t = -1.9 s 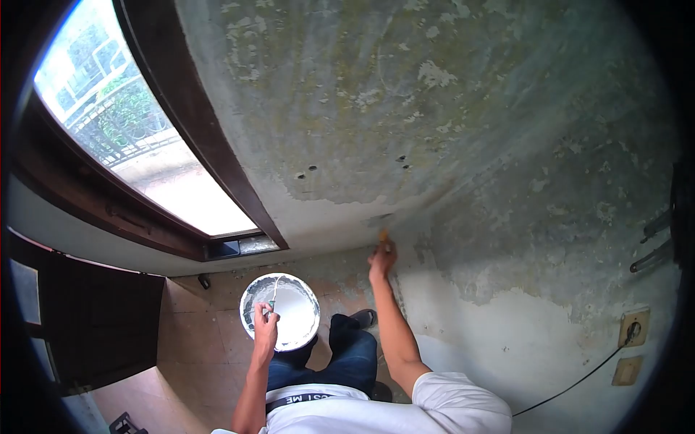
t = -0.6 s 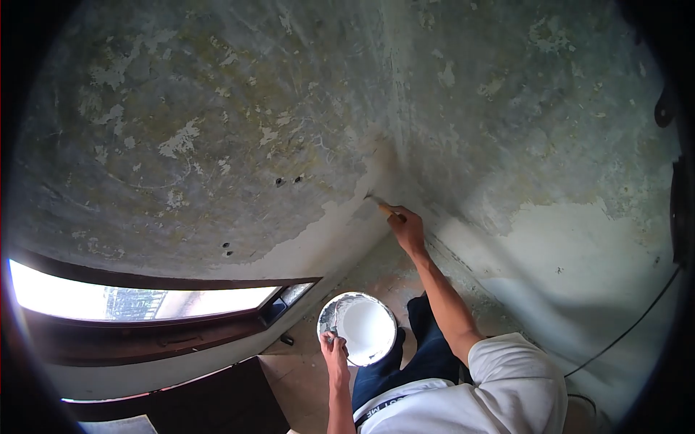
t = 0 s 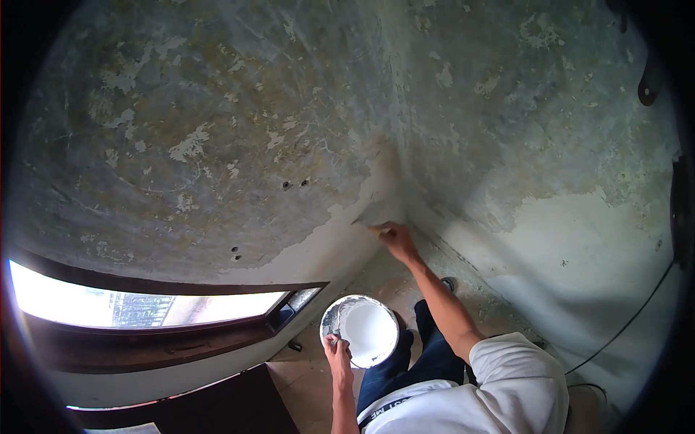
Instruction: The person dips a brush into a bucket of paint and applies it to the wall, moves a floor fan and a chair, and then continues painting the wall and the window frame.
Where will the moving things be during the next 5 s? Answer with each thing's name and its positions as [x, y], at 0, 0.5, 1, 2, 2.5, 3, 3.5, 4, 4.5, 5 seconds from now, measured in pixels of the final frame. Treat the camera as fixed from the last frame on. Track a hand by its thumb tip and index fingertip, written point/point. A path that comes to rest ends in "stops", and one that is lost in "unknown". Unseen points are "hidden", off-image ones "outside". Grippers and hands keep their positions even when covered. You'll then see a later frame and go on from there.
white paint bucket: [359, 331] [354, 332] [365, 329] [374, 323] [356, 333] [329, 340] [316, 352] [322, 364] [309, 363] [312, 357]
yellow-handled paintbrush: [375, 228] [368, 244] [405, 215] [382, 248] [428, 242] [398, 287] [320, 360] [334, 365] [345, 369] [342, 366]
left hand: [344, 342]/[337, 338] [337, 342]/[330, 339] [344, 338]/[336, 337] [354, 333]/[345, 332] [329, 338]/[325, 337] [302, 339]/[311, 333] [284, 362]/[293, 349] [284, 369]/[299, 357] [272, 365]/[287, 353] [275, 356]/[292, 349]
right hand: [384, 235]/[380, 229] [376, 249]/[377, 244] [402, 223]/[403, 223] [387, 251]/[386, 247] [432, 250]/[432, 245] [419, 295]/[410, 286] [322, 356]/[331, 349] [328, 345]/[336, 340] [346, 365]/[350, 358] [349, 367]/[351, 359]

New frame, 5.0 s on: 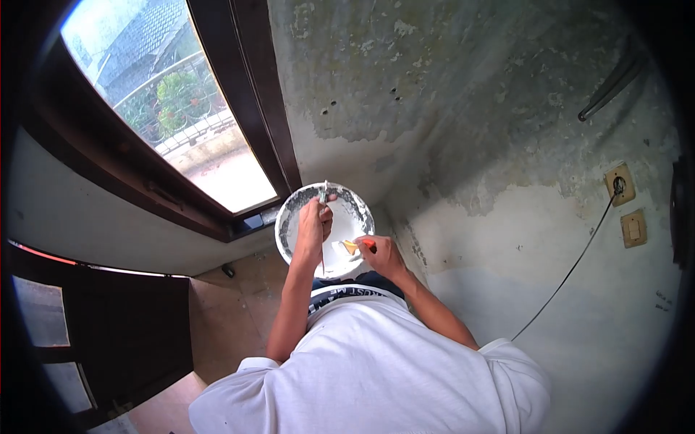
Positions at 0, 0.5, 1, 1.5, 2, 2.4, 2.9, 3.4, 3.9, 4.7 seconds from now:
white paint bucket: [325, 230] [330, 230] [343, 229] [361, 233] [353, 243] [347, 249] stops
yellow-handled paintbrush: [350, 246] [353, 255] [366, 250] [386, 252] [364, 253] [361, 246] [366, 251] [402, 206] [425, 158] [425, 156]
left hand: [320, 198]/[337, 198] [327, 200]/[342, 199] [348, 208]/[357, 204] [367, 225]/[368, 223] [357, 237]/[357, 239] [330, 238]/[329, 240] [329, 241]/[329, 243] [341, 207]/[347, 203] [299, 26]/[279, 7] [298, 19]/[282, 2]
right hand: [359, 246]/[358, 244] [362, 250]/[361, 249] [373, 248]/[373, 247] [393, 254]/[389, 254] [368, 256]/[366, 256] [364, 246]/[362, 249] [380, 250]/[372, 253] [413, 219]/[406, 220] [435, 170]/[429, 166] [429, 169]/[426, 159]

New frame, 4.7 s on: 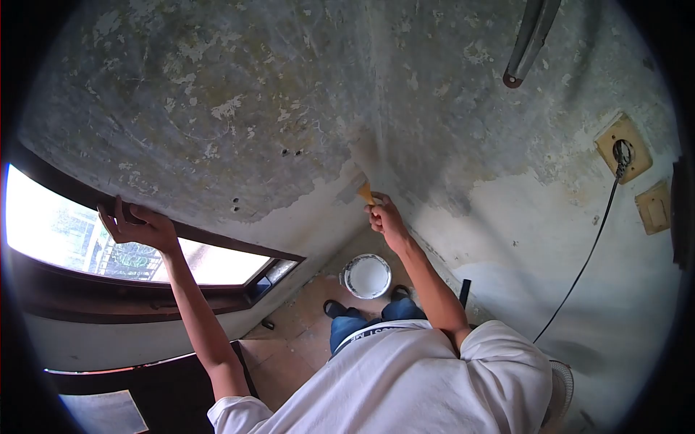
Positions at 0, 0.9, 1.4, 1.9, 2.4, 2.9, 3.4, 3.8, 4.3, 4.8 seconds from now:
yellow-handled paintbrush: [365, 192] [379, 160] [383, 163] [358, 181] [308, 222] [324, 198] [322, 205] [300, 226] [362, 188] [329, 205]
right hand: [372, 206]/[369, 192] [380, 174]/[374, 170] [383, 178]/[378, 171] [365, 189]/[360, 182] [321, 224]/[315, 215] [327, 209]/[323, 199] [326, 216]/[323, 204] [310, 232]/[307, 223] [361, 193]/[362, 184] [342, 210]/[338, 204]

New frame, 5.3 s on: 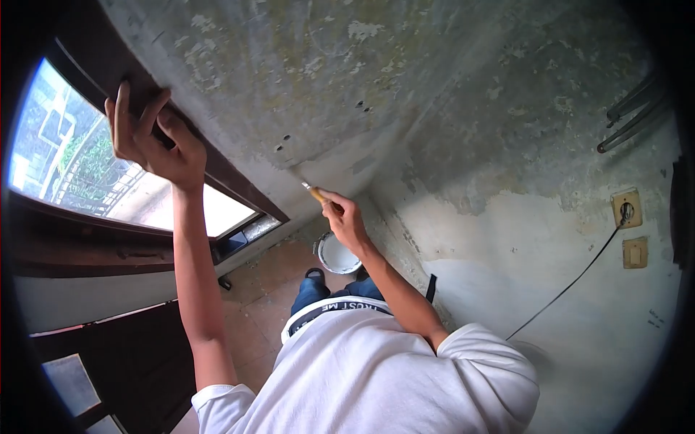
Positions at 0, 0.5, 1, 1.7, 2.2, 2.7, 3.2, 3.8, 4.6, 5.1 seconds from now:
yellow-handled paintbrush: [315, 192] [329, 174] [298, 190] [334, 175] [338, 178] [281, 210] [366, 167] [354, 167] [381, 155] [399, 141]
left hand: [164, 109]/[163, 88] [161, 115]/[162, 98] [157, 123]/[161, 107] [158, 127]/[166, 109] [162, 126]/[166, 102] [164, 126]/[170, 103] [166, 124]/[167, 99] [176, 112]/[171, 92] [181, 98]/[168, 89] [170, 105]/[161, 92]
right hand: [333, 197]/[327, 184] [333, 186]/[332, 177] [304, 201]/[305, 188] [335, 188]/[334, 179] [339, 190]/[336, 181] [292, 219]/[292, 211] [370, 179]/[370, 172] [367, 173]/[361, 168] [393, 163]/[384, 156] [407, 152]/[402, 141]

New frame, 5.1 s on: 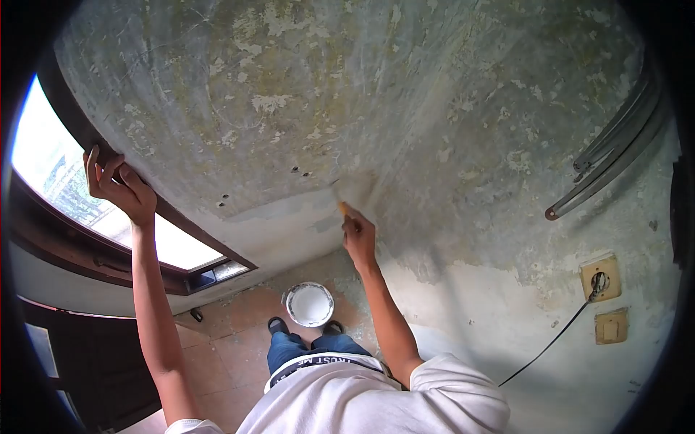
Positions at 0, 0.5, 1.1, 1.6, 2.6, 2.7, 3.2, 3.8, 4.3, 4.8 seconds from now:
yellow-handled paintbrush: [343, 206] [359, 214] [377, 194] [372, 224] [383, 195] [388, 208] [339, 287] hidden hidden [340, 294]
left hand: [121, 163]/[114, 153] [120, 164]/[114, 153] [122, 164]/[114, 153] [121, 161]/[112, 150] [122, 163]/[117, 153] [124, 161]/[120, 152] [149, 173]/[142, 162] unknown
right hand: [350, 218]/[346, 206] [363, 223]/[360, 210] [381, 204]/[380, 194] [371, 226]/[370, 219] [387, 206]/[386, 198] [391, 220]/[392, 208] [341, 292]/[342, 288] unknown

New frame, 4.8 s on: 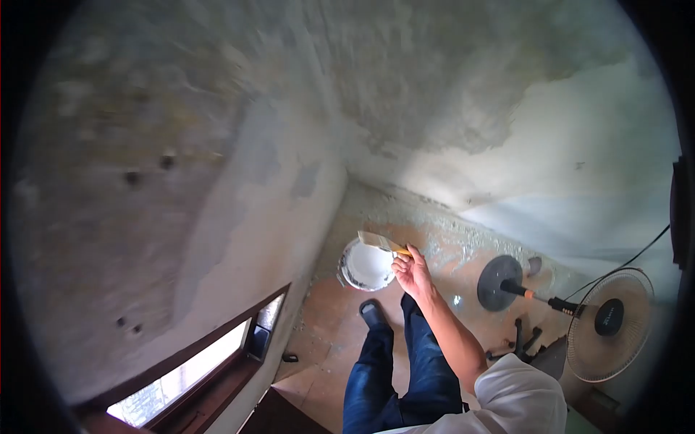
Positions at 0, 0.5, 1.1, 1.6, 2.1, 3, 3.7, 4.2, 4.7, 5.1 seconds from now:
yellow-handled paintbrush: [394, 246] [335, 46] [347, 45] [335, 82] [354, 153] [302, 57] [296, 52] [349, 110] outside [325, 38]
right hand: [411, 242]/[408, 252] [389, 54]/[358, 58] [388, 58]/[369, 57] [368, 87]/[353, 83] [368, 148]/[360, 150] [344, 48]/[320, 52] [339, 30]/[313, 51] [374, 95]/[354, 98] outside [361, 27]/[336, 39]

